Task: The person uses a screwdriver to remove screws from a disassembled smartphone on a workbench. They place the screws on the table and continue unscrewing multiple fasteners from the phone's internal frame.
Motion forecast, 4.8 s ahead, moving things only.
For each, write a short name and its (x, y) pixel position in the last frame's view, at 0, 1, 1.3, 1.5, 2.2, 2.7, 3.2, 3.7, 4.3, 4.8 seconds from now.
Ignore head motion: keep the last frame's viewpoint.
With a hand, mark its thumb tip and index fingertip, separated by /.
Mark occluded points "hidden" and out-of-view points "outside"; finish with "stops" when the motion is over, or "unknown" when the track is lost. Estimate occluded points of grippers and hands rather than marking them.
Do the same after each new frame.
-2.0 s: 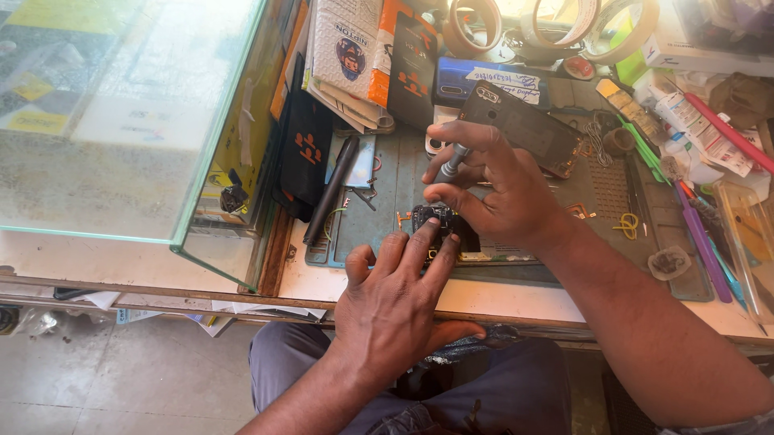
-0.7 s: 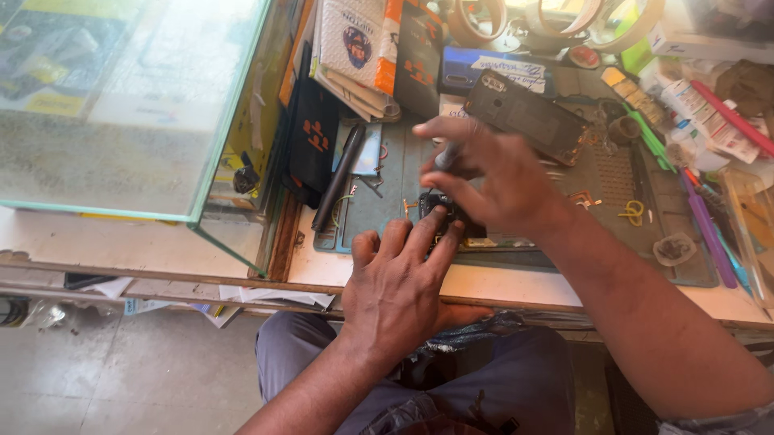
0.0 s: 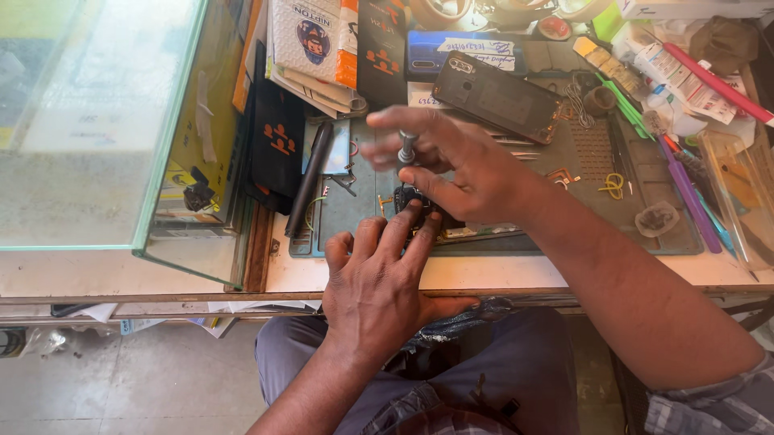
grey precision screwdriver: (406, 152) (419, 153) (542, 82) (630, 84) (577, 158) (573, 154) (592, 146) (593, 141) (601, 135) (600, 134)
left hand: (470, 310)/(433, 215) (470, 310)/(433, 218) (471, 307)/(429, 219) (473, 309)/(429, 219) (477, 310)/(422, 212) (477, 311)/(424, 212) (477, 312)/(423, 211) (538, 223)/(526, 190) (533, 196)/(539, 188) (531, 196)/(537, 187)
right hand: (398, 177)/(384, 122) (396, 180)/(394, 117) (515, 98)/(575, 20) (598, 89)/(675, 25) (550, 162)/(581, 108) (548, 160)/(579, 106) (563, 151)/(606, 97) (566, 145)/(613, 90) (570, 138)/(621, 89) (571, 134)/(625, 85)

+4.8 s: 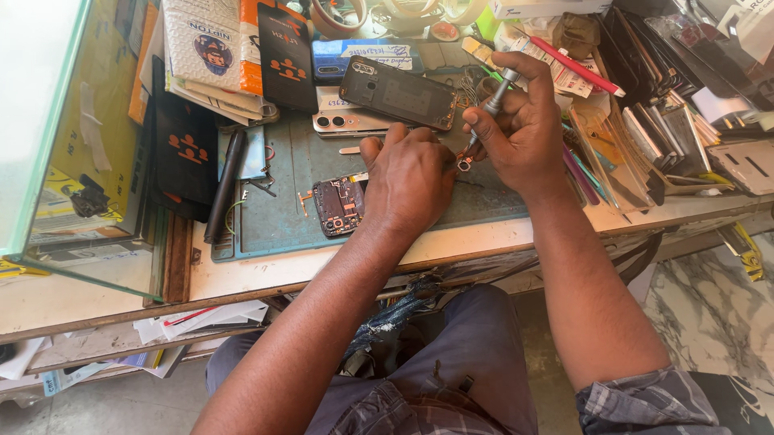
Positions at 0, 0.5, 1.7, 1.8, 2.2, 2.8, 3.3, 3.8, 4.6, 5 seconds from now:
grey precision screwdriver: (490, 109) (493, 107) (444, 116) (398, 134) (333, 205) (326, 198) (325, 200) (328, 198) (347, 174) (479, 100)
left hand: (447, 174)/(451, 166) (451, 174)/(453, 163) (286, 209)/(306, 190) (276, 218)/(307, 197) (295, 223)/(313, 212) (300, 224)/(311, 214) (299, 227)/(314, 210) (303, 226)/(319, 204) (310, 227)/(319, 213) (323, 226)/(323, 203)
right hand: (466, 112)/(501, 64) (469, 114)/(506, 62) (418, 141)/(460, 66) (376, 166)/(402, 93) (324, 235)/(310, 177) (322, 234)/(301, 170) (329, 225)/(300, 174) (332, 228)/(303, 171) (345, 201)/(326, 136) (465, 105)/(492, 45)

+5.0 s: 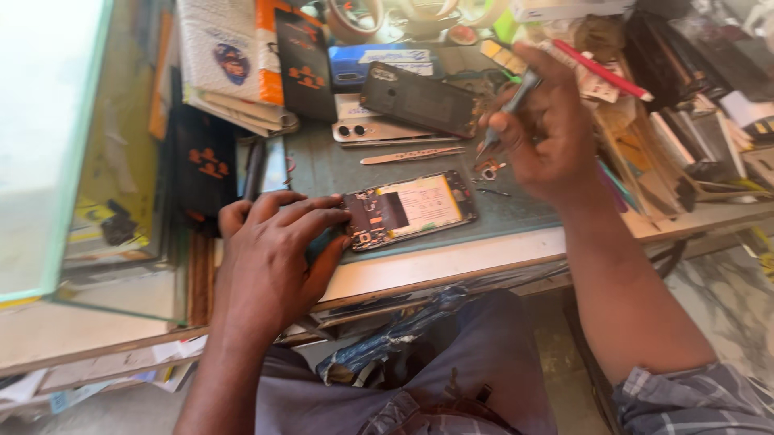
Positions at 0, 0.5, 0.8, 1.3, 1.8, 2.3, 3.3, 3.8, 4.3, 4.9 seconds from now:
grey precision screwdriver: (508, 111) (509, 138) (511, 133) (508, 134) (509, 135) (505, 127) (342, 164) (342, 166) (339, 178) (344, 173)
left hand: (345, 239)/(345, 215) (352, 243)/(344, 208) (351, 242)/(344, 209) (351, 242)/(344, 209) (352, 244)/(345, 210) (349, 244)/(340, 209) (325, 233)/(318, 218) (317, 233)/(320, 223) (307, 229)/(313, 220) (327, 235)/(315, 209)
right hand: (493, 117)/(523, 55) (495, 143)/(509, 95) (498, 135)/(508, 90) (492, 137)/(507, 91) (495, 140)/(508, 94) (487, 132)/(513, 72) (332, 189)/(334, 123) (333, 191)/(334, 126) (332, 209)/(325, 152) (336, 201)/(332, 139)

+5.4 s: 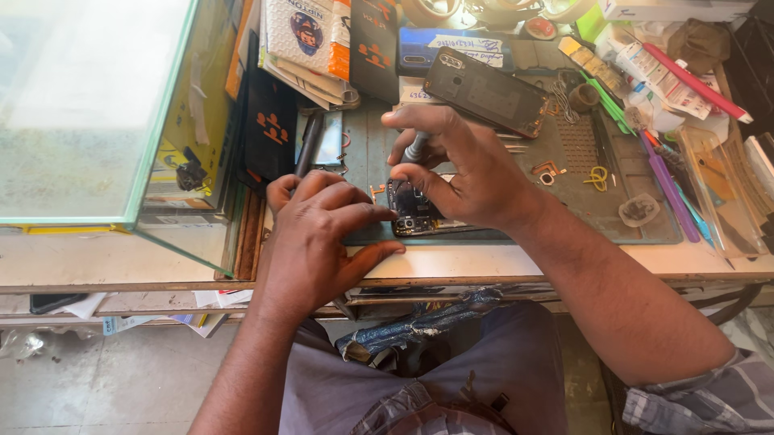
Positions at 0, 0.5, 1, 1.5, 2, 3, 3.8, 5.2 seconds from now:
grey precision screwdriver: (412, 152) (409, 152) (406, 155) (402, 152) (402, 149) (489, 89) (576, 139) (411, 149)
left hand: (398, 250)/(388, 218) (401, 251)/(392, 225) (405, 250)/(390, 225) (403, 248)/(390, 223) (405, 245)/(392, 222) (408, 246)/(394, 203) (403, 236)/(404, 195) (389, 220)/(390, 197)
right hand: (393, 177)/(391, 117) (392, 174)/(387, 120) (389, 180)/(382, 123) (388, 176)/(369, 106) (395, 170)/(380, 114) (469, 108)/(493, 37) (557, 143)/(585, 84) (398, 170)/(395, 91)

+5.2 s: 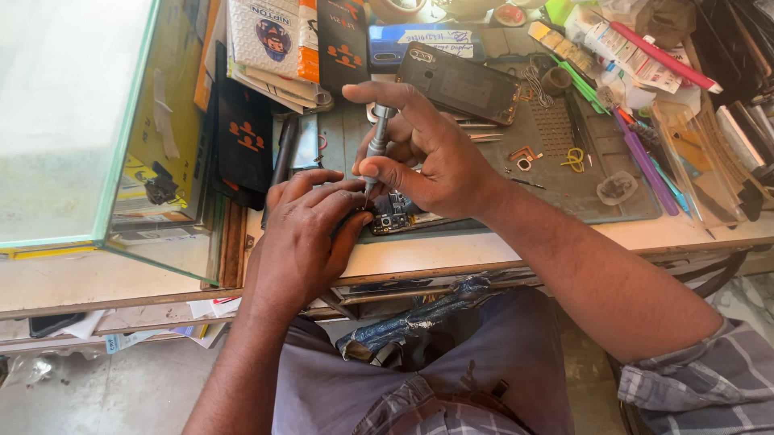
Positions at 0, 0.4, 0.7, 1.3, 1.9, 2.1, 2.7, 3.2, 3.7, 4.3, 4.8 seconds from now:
grey precision screwdriver: (376, 147) (376, 155) (380, 163) (392, 152) (386, 163) (385, 164) (381, 164) (386, 163) (393, 159) (396, 162) (398, 165)
left hand: (365, 220)/(365, 197) (360, 216)/(364, 197) (355, 213)/(358, 199) (355, 211)/(357, 200) (354, 215)/(361, 192) (350, 213)/(359, 191) (349, 215)/(360, 190) (352, 211)/(360, 191) (350, 210)/(356, 188) (356, 211)/(361, 191) (364, 213)/(368, 189)
right hand: (366, 170)/(355, 91) (368, 182)/(358, 103) (375, 189)/(366, 120) (391, 175)/(388, 103) (386, 184)/(375, 111) (385, 185)/(375, 113) (380, 184)/(367, 119) (381, 187)/(385, 134) (393, 174)/(408, 126) (392, 179)/(408, 128) (393, 183)/(405, 130)

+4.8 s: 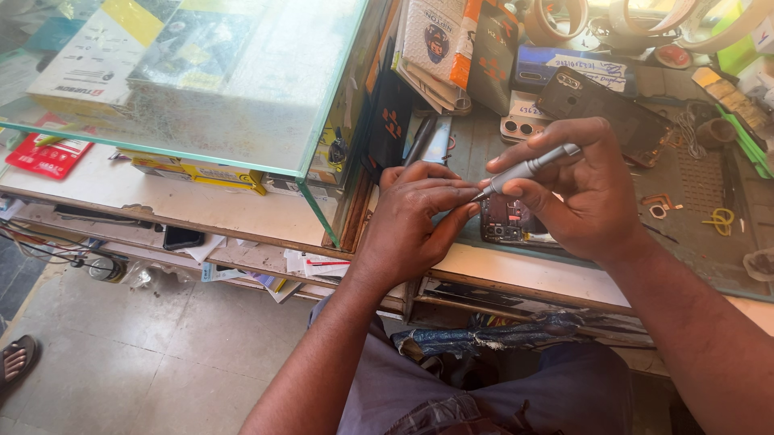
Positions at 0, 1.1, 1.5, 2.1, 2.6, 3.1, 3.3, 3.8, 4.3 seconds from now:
grey precision screwdriver: (525, 170) (547, 151) (567, 138) (604, 129) (584, 141) (545, 168) (548, 164) (552, 160) (520, 187)
left hand: (474, 210)/(483, 188) (495, 241)/(486, 173) (488, 235)/(492, 173) (488, 240)/(493, 174) (489, 242)/(489, 200) (487, 241)/(483, 179) (489, 241)/(480, 172) (485, 244)/(484, 167) (482, 243)/(480, 182)
right hand: (514, 187)/(542, 138) (528, 162)/(554, 112) (551, 141)/(592, 97) (586, 131)/(644, 87) (558, 144)/(601, 100) (523, 181)/(552, 135) (522, 178)/(557, 129) (528, 170)/(565, 121) (501, 197)/(518, 154)

